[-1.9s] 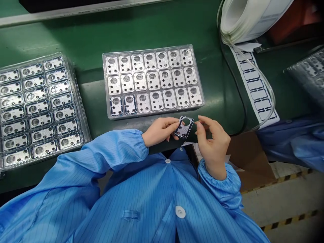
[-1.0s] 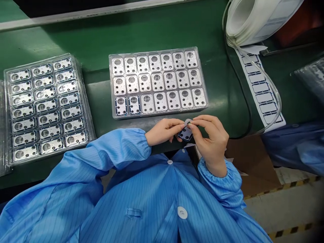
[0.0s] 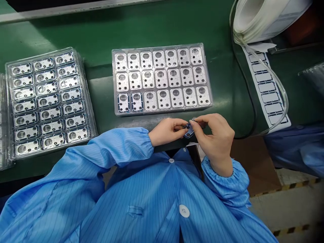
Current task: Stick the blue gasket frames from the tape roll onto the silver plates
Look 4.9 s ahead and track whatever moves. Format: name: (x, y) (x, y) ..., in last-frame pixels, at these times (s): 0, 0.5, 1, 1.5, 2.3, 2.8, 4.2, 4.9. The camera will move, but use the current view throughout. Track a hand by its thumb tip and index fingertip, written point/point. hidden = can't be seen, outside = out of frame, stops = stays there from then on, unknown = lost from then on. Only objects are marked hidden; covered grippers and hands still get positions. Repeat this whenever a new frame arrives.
silver plate with blue gasket: (189, 130) (190, 129) (190, 128) (191, 124) (190, 121) (191, 122) (185, 136) (187, 135)
left hand: (188, 132)/(191, 132) (188, 132)/(191, 131) (191, 128)/(189, 133) (193, 127)/(191, 127) (196, 123)/(187, 126) (197, 125)/(187, 128) (195, 123)/(186, 132) (190, 125)/(193, 126)
right hand: (193, 121)/(194, 124) (193, 119)/(194, 123) (198, 121)/(201, 110) (192, 124)/(194, 126) (189, 126)/(191, 129) (194, 127)/(191, 132) (192, 126)/(188, 133) (200, 127)/(192, 133)

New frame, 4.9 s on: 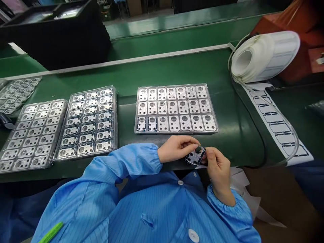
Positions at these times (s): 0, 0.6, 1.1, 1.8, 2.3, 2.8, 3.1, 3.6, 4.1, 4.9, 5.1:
silver plate with blue gasket: (195, 155) (162, 120) stops
blue gasket frame: hidden hidden hidden hidden hidden outside outside outside (322, 191) (245, 159) (239, 156)
white backing strip of gasket tape: (276, 123) (276, 123) (276, 123) (296, 128) (322, 127) (313, 122) (306, 121) (292, 120) (282, 120) stops
left hand: (198, 146)/(200, 147) (163, 117)/(162, 112) (179, 127)/(183, 121) (262, 183)/(265, 181) (308, 171)/outside (310, 167)/(311, 163) (309, 167)/(311, 165) (310, 197)/(313, 167) (235, 167)/(235, 156) (171, 122)/(172, 109) (172, 122)/(172, 110)
right hand: (207, 150)/(200, 155) (208, 147)/(198, 153) (304, 180)/(280, 170) (299, 182)/(301, 169) outside outside outside outside (317, 202)/outside (260, 170)/(259, 167) (255, 166)/(253, 163)

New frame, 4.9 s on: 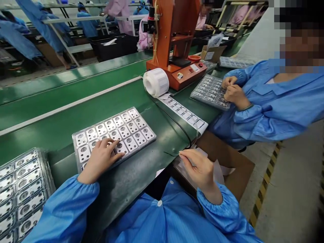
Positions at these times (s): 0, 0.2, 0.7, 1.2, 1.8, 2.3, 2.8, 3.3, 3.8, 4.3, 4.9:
silver plate: (120, 148) (120, 148) (120, 148) (120, 148) (120, 148) (134, 152) (151, 159) (153, 158) stops
blue gasket frame: (172, 154) (168, 154) (165, 154) (168, 150) (172, 152) (169, 151) (170, 150) (165, 153) (157, 161) stops
left hand: (121, 152)/(119, 140) (122, 152)/(119, 141) (122, 153)/(117, 141) (122, 153)/(117, 142) (123, 158)/(120, 144) (136, 151)/(135, 151) (152, 156)/(152, 155) (152, 156)/(154, 155) (153, 157)/(157, 156) stops
right hand: (182, 155)/(179, 155) (179, 154)/(176, 154) (175, 154)/(171, 154) (172, 153)/(172, 152) (174, 158)/(176, 154) (172, 155)/(172, 153) (174, 155)/(173, 155) (167, 160)/(167, 159) (161, 166)/(161, 165) stops

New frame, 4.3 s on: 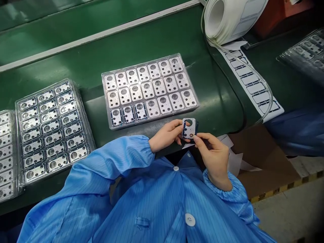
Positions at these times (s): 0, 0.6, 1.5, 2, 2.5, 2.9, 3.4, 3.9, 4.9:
blue gasket frame: (190, 130) (189, 130) (188, 129) (185, 126) (186, 126) (189, 128) (190, 129) (191, 130) (190, 133)
right hand: (194, 138)/(193, 136) (195, 137)/(193, 136) (195, 138)/(191, 136) (195, 141)/(189, 130) (198, 139)/(191, 129) (204, 134)/(201, 123) (195, 131)/(195, 131) (196, 130)/(194, 132) (202, 126)/(197, 125)

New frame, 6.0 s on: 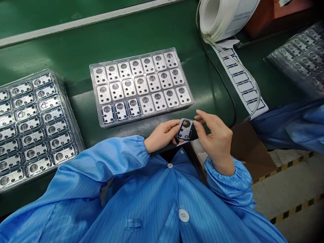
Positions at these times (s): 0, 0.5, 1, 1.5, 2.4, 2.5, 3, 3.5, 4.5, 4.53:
silver plate: (184, 129) (185, 129) (184, 130) (184, 130) (185, 130) (186, 130) (187, 130) (182, 137) (171, 120) (167, 114)
blue gasket frame: (185, 130) (186, 130) (185, 130) (185, 130) (185, 130) (186, 130) (187, 130) (182, 137) (171, 120) (167, 114)
left hand: (182, 127)/(189, 124) (184, 127)/(189, 123) (181, 128)/(189, 125) (182, 127)/(190, 127) (184, 128)/(190, 125) (182, 127)/(190, 125) (185, 132)/(191, 127) (186, 127)/(186, 131) (170, 107)/(174, 107) (166, 103)/(170, 102)
right hand: (197, 122)/(194, 113) (198, 124)/(193, 119) (196, 123)/(192, 123) (194, 124)/(191, 123) (191, 125)/(190, 126) (191, 125)/(190, 126) (192, 124)/(191, 126) (188, 128)/(187, 132) (188, 138)/(179, 141) (191, 139)/(180, 139)

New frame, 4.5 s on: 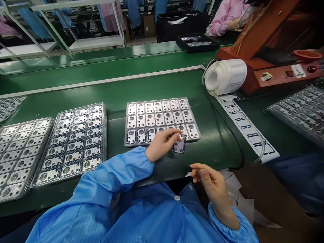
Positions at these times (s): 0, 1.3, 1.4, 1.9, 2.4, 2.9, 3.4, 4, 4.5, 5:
silver plate: (179, 143) (161, 130) (161, 130) (161, 130) (161, 130) (161, 130) (161, 130) (161, 130) hidden hidden
silver plate: (171, 128) (171, 128) (171, 128) (171, 128) (171, 128) (171, 128) (171, 128) (171, 128) (171, 130) (178, 131)
blue gasket frame: (179, 143) (161, 130) (161, 130) (161, 130) (161, 130) (161, 130) (161, 130) (161, 130) hidden hidden
blue gasket frame: hidden hidden hidden hidden (282, 159) (285, 158) (289, 165) (278, 183) (219, 161) (214, 159)
white backing strip of gasket tape: (248, 128) (246, 123) (251, 127) (260, 125) (260, 122) (258, 126) (256, 128) stops
left hand: (179, 135)/(183, 135) (204, 165)/(211, 166) (217, 173)/(223, 174) (284, 166)/(286, 147) (269, 158)/(279, 151) (272, 157)/(277, 155) (288, 171)/(279, 154) (237, 156)/(236, 153) (172, 137)/(170, 123) (179, 135)/(180, 129)
right hand: (199, 169)/(190, 168) (261, 164)/(254, 162) (267, 172)/(260, 167) (295, 170)/(301, 161) (287, 164)/(287, 157) (308, 167)/(295, 159) (313, 179)/(300, 173) (287, 193)/(292, 190) (223, 169)/(222, 165) (217, 167)/(216, 164)

